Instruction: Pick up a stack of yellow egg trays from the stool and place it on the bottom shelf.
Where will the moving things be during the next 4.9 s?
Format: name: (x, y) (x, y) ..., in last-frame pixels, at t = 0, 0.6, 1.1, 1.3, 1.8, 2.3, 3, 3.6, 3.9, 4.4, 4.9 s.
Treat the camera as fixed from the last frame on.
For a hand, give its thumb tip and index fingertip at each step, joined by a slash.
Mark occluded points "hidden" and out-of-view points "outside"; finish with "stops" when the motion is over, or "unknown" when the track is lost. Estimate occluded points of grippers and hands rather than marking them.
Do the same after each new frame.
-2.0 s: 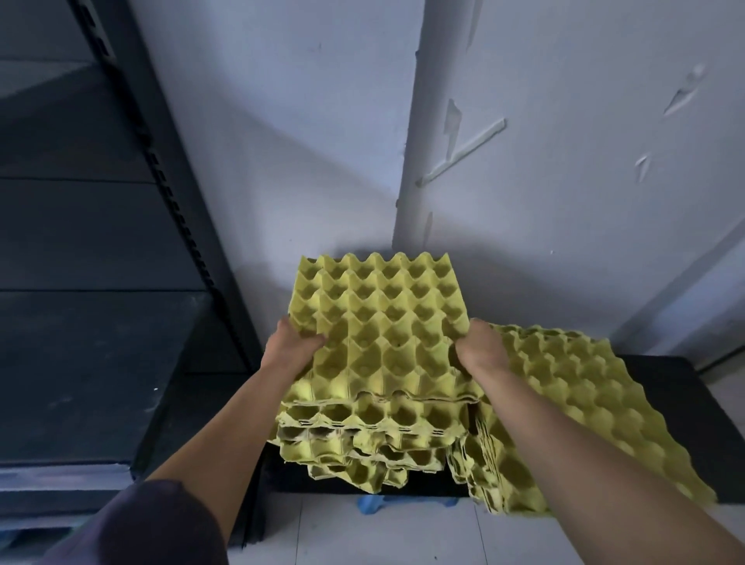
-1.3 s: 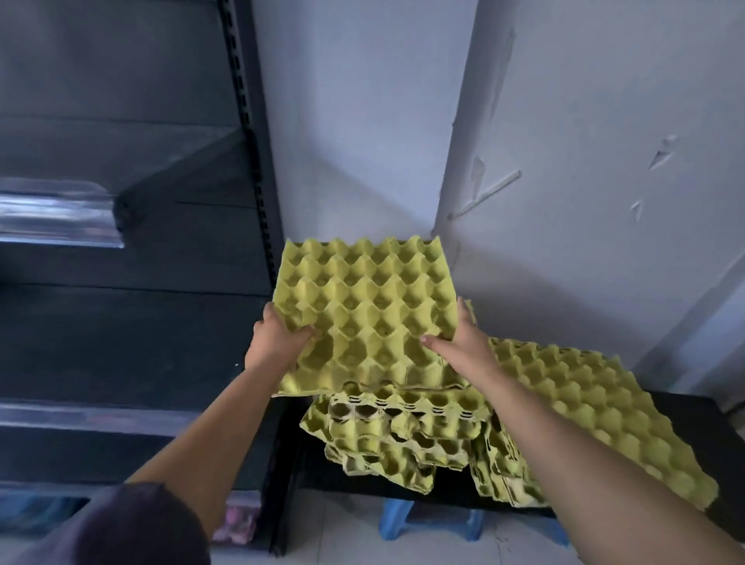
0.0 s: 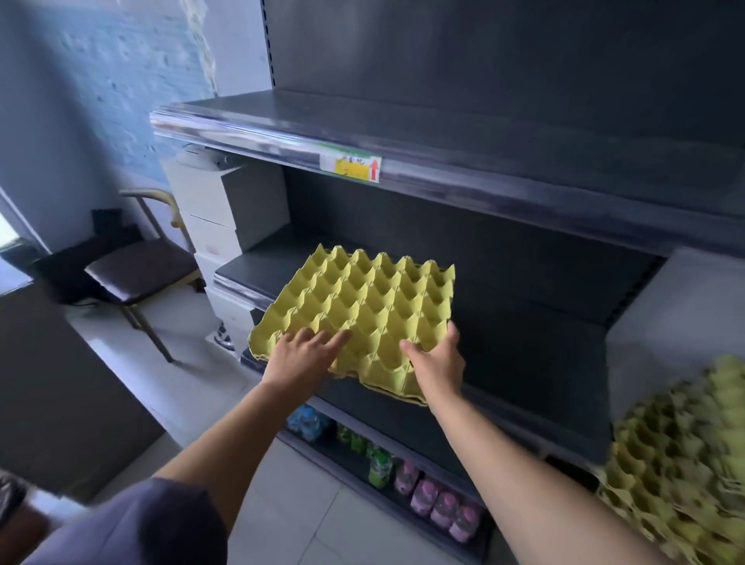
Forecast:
stack of yellow egg trays: (361, 315) (335, 282) (326, 275) (323, 267) (312, 265) (305, 260) stops
stack of yellow egg trays: (724, 408) (724, 408) (724, 408) (724, 408) (724, 408) (724, 408) (724, 408) (724, 408) outside outside outside
left hand: (337, 362)/(347, 318) (293, 289)/(307, 278) (277, 284)/(291, 276) (269, 275)/(285, 269) (275, 271)/(286, 263) (402, 295)/(398, 292) outside outside outside outside outside
right hand: (403, 340)/(452, 319) (351, 286)/(390, 280) (293, 302)/(303, 280) (311, 289)/(301, 268) (299, 282)/(304, 266) (435, 311)/(445, 301) outside outside outside outside outside

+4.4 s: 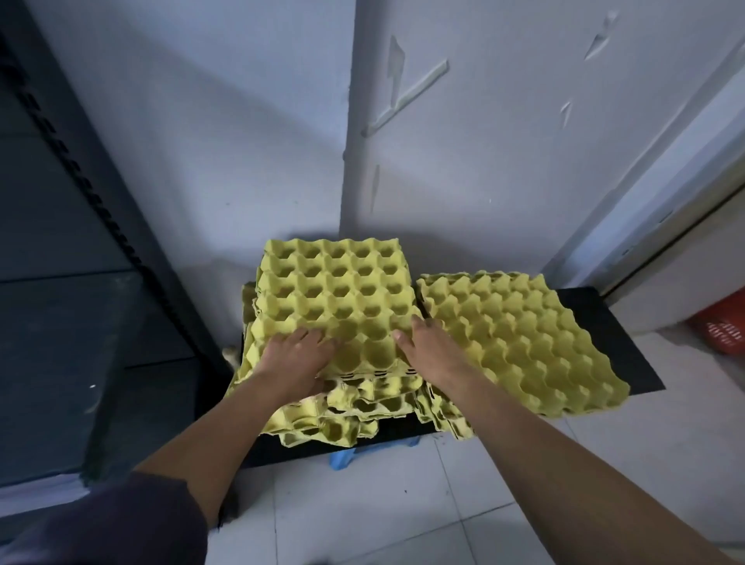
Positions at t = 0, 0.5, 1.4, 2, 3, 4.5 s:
stack of yellow egg trays: (335, 303) (331, 296) (152, 348) outside outside outside
beige-topped stack of yellow egg trays: hidden hidden (356, 322) (356, 322) (356, 322) (326, 331)
left hand: (329, 378)/(343, 325) (313, 354)/(331, 305) (67, 526)/(86, 427) outside outside (320, 407)/(331, 370)
right hand: (394, 330)/(409, 319) (416, 340)/(423, 328) (268, 420)/(274, 399) outside/(25, 399) outside (395, 381)/(396, 348)

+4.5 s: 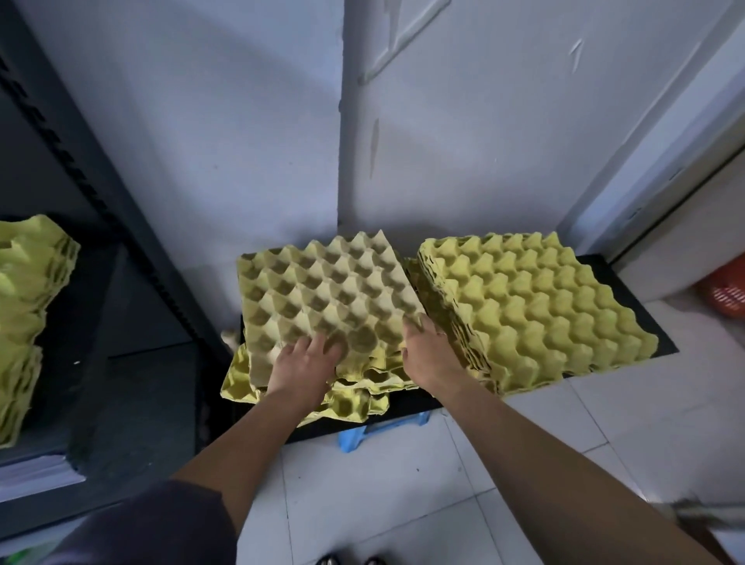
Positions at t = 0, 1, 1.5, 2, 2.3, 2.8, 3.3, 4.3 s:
beige-topped stack of yellow egg trays: (329, 305) (322, 293) (321, 283) (227, 324) outside hidden hidden outside
left hand: (329, 377)/(338, 339) (292, 344)/(291, 321) (241, 344)/(215, 337) (68, 540)/outside outside unknown
right hand: (409, 347)/(406, 313) (403, 326)/(404, 324) (423, 333)/(418, 309) (407, 398)/(406, 355) (219, 488)/(205, 447) outside outside outside

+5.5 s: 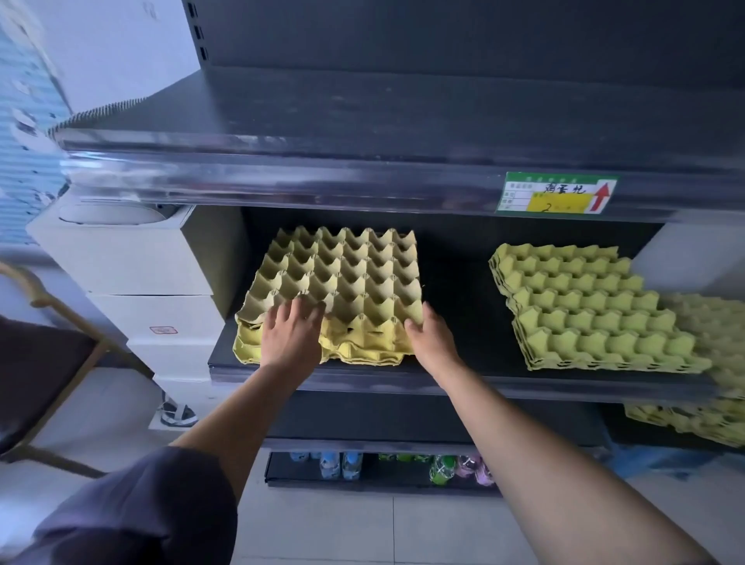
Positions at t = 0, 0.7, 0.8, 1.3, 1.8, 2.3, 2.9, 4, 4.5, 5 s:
stack of yellow egg trays: outside outside outside outside outside outside outside outside (610, 291) (557, 297)
left hand: (307, 335)/(322, 298) (622, 324)/(622, 321) (712, 330)/(701, 325) outside outside outside outside outside (672, 364)/(660, 326) (603, 355)/(593, 317)
right hand: (408, 317)/(424, 299) (691, 331)/(683, 327) outside outside outside outside outside outside (703, 363)/(700, 301) (629, 357)/(618, 300)

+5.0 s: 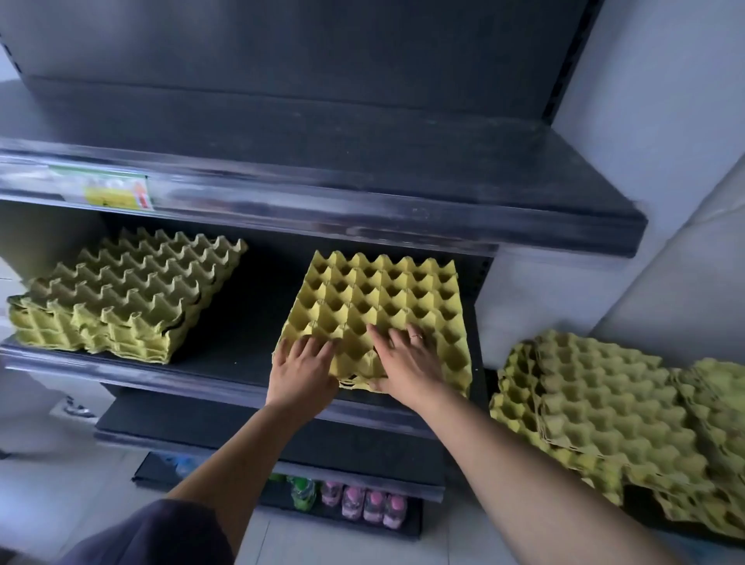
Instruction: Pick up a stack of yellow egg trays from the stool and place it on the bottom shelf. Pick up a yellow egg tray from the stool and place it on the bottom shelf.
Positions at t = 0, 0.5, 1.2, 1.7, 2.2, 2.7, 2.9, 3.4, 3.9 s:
thin stack of yellow egg trays: (722, 396) (722, 396) (722, 396) (727, 426) (686, 427) (683, 426) (697, 406) (664, 342) (528, 346)
left hand: (335, 371)/(338, 332) (453, 342)/(453, 322) outside outside outside outside outside outside outside/(732, 541)
right hand: (370, 378)/(370, 318) (485, 351)/(487, 327) outside outside outside outside outside outside outside

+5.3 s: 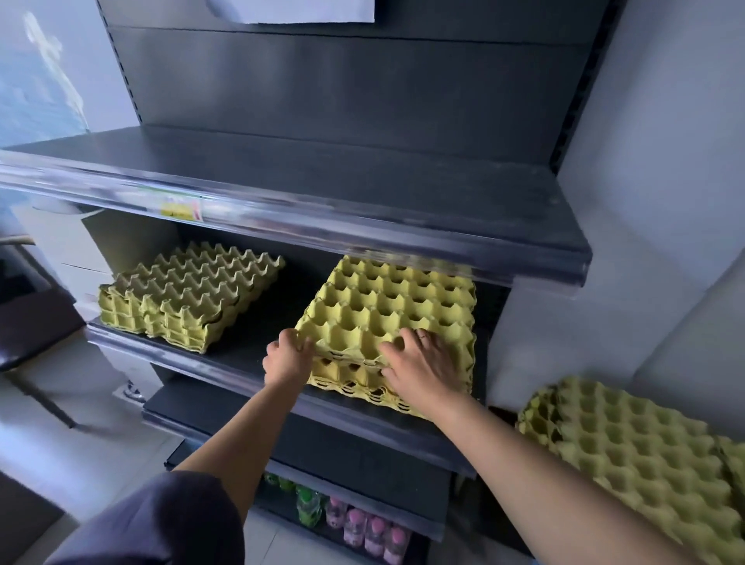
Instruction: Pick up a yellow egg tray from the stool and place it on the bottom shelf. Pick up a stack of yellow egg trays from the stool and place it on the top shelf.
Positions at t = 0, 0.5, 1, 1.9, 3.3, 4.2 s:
stack of pale yellow egg trays: (646, 460) (646, 460) (646, 460) (643, 464) outside (472, 67)
left hand: (306, 337)/(292, 332) (343, 334)/(341, 316) (617, 416)/(606, 408) (605, 470)/(591, 440) (720, 412)/(676, 381) (315, 99)/outside
right hand: (384, 363)/(382, 339) (399, 358)/(406, 328) (661, 450)/(659, 444) (710, 526)/(721, 511) outside (535, 213)/(560, 194)

